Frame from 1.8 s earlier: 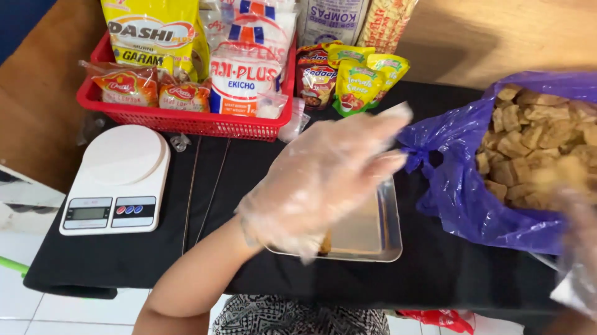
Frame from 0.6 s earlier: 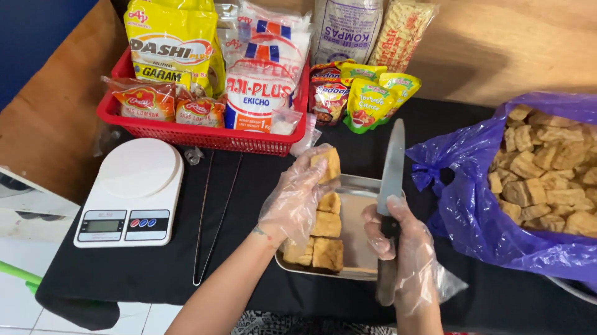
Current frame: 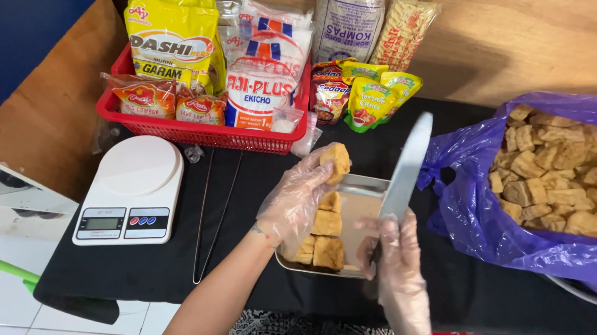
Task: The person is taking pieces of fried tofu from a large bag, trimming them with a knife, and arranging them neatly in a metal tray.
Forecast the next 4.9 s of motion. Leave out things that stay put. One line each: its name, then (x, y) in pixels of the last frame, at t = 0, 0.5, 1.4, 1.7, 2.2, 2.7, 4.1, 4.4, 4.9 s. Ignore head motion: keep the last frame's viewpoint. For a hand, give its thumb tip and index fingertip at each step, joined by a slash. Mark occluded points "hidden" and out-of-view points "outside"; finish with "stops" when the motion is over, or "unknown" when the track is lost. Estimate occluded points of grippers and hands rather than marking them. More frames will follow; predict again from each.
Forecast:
kitchen knife with black handle: (401, 186) (350, 205) (377, 178) (341, 205) (363, 175) (342, 212) (348, 192) (370, 184) (417, 162)
fried tofu cube: (335, 162) (331, 163) (353, 188) (326, 161) (348, 179) (334, 165) (338, 167) (340, 166) (369, 185)
left hand: (331, 166)/(335, 145) (328, 164)/(334, 147) (351, 193)/(360, 169) (324, 164)/(331, 147) (349, 190)/(357, 166) (328, 170)/(341, 150) (325, 169)/(327, 161) (333, 168)/(330, 166) (355, 192)/(361, 177)
right hand: (383, 224)/(394, 200) (361, 249)/(344, 219) (380, 225)/(377, 198) (343, 252)/(342, 220) (353, 231)/(360, 198) (344, 260)/(348, 230) (340, 235)/(367, 196) (357, 226)/(357, 214) (365, 190)/(381, 186)

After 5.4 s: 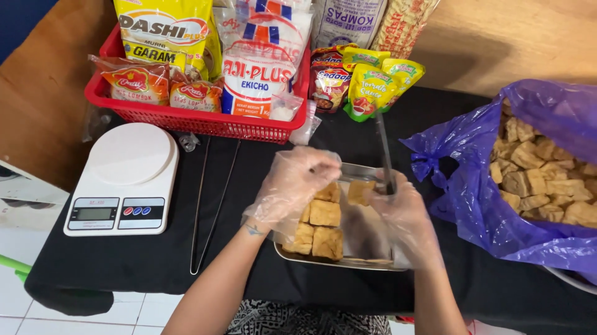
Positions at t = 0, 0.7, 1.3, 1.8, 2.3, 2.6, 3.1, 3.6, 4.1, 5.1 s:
kitchen knife with black handle: (385, 158) (394, 152) hidden hidden hidden outside (585, 188) (519, 166) (508, 160) (398, 136)
left hand: (340, 174)/(342, 162) (353, 206)/(349, 199) (346, 210)/(347, 208) (277, 126)/(277, 142) (282, 117)/(276, 142) (284, 119)/(279, 144) (286, 120)/(283, 142) (287, 120)/(285, 144) (292, 121)/(289, 152) (342, 166)/(336, 133)
right hand: (357, 194)/(369, 178) (377, 181)/(384, 162) unknown

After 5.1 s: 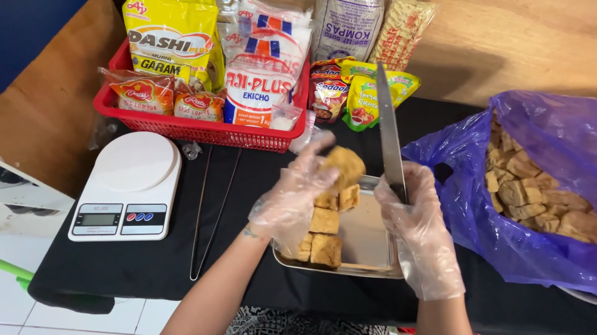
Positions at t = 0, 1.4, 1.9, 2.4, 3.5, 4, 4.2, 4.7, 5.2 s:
kitchen knife with black handle: (391, 144) (349, 175) (337, 170) (344, 156) (344, 175) (415, 145) (408, 153) (359, 174) (359, 174)
fried tofu cube: (342, 168) (325, 153) (327, 155) (339, 167) (329, 166) (358, 186) (366, 200) (352, 224) (352, 224)
left hand: (338, 173)/(332, 142) (321, 154)/(324, 134) (316, 150)/(322, 129) (330, 169)/(335, 140) (322, 156)/(335, 138) (348, 186)/(356, 164) (356, 200)/(361, 179) (312, 150)/(312, 137) (313, 151)/(315, 141)
right hand: (380, 186)/(390, 174) (345, 234)/(367, 190) (331, 232)/(348, 191) (358, 234)/(360, 210) (337, 222)/(362, 186) (363, 195)/(376, 177) (361, 203)/(378, 183) (350, 215)/(356, 205) (355, 216)/(358, 202)

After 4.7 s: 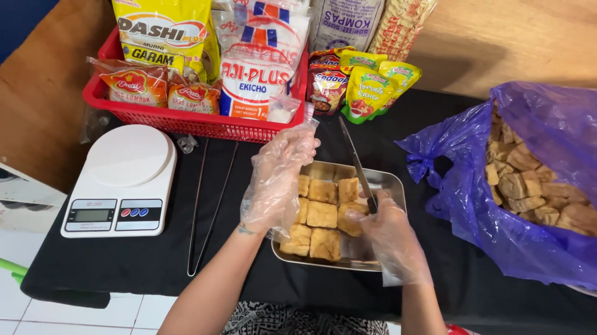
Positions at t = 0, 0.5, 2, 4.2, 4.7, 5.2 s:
kitchen knife with black handle: (358, 167) (358, 168) (541, 110) (324, 172) (345, 150) (335, 181)
fried tofu cube: hidden hidden (471, 158) (309, 147) (336, 172) (333, 165)
left hand: (311, 144)/(310, 130) (311, 145)/(313, 134) (327, 157)/(325, 139) (308, 140)/(314, 125) (340, 172)/(344, 159) (326, 155)/(336, 143)
right hand: (349, 209)/(355, 199) (354, 211)/(357, 196) (487, 158)/(496, 144) (330, 229)/(338, 191) (341, 216)/(356, 178) (330, 240)/(345, 203)

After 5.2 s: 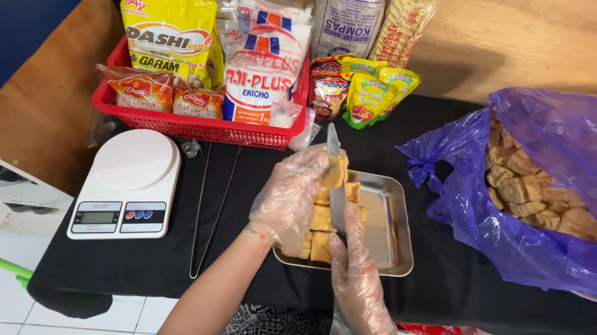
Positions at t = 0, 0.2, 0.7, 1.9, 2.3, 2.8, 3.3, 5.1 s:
kitchen knife with black handle: (337, 186) (340, 187) (339, 191) (380, 169) (401, 158) (374, 192) (344, 209) hidden
fried tofu cube: (335, 170) (332, 164) (333, 164) (333, 165) (355, 206) (364, 246) (354, 254) (352, 255)
left hand: (328, 161)/(338, 148) (321, 154)/(331, 141) (322, 154)/(330, 142) (319, 152)/(332, 146) (355, 193)/(357, 187) (317, 175)/(314, 144) (286, 137)/(285, 142) (288, 139)/(290, 139)
right hand: (331, 244)/(347, 207) (334, 245)/(353, 208) (333, 246)/(350, 211) (364, 225)/(366, 206) (368, 211)/(381, 196) (366, 241)/(367, 240) (356, 243)/(361, 245) (582, 122)/(582, 136)

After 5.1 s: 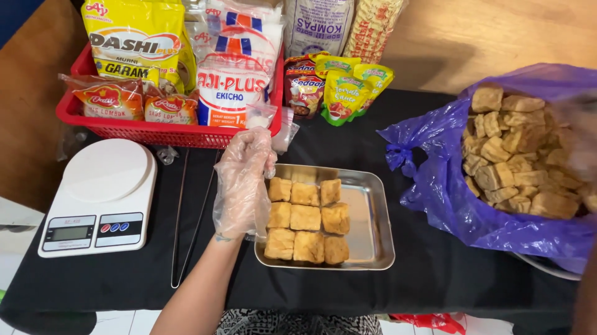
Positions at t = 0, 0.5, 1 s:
right hand: (546, 106)/(548, 119) (474, 110)/(468, 107) (475, 102)/(475, 112)

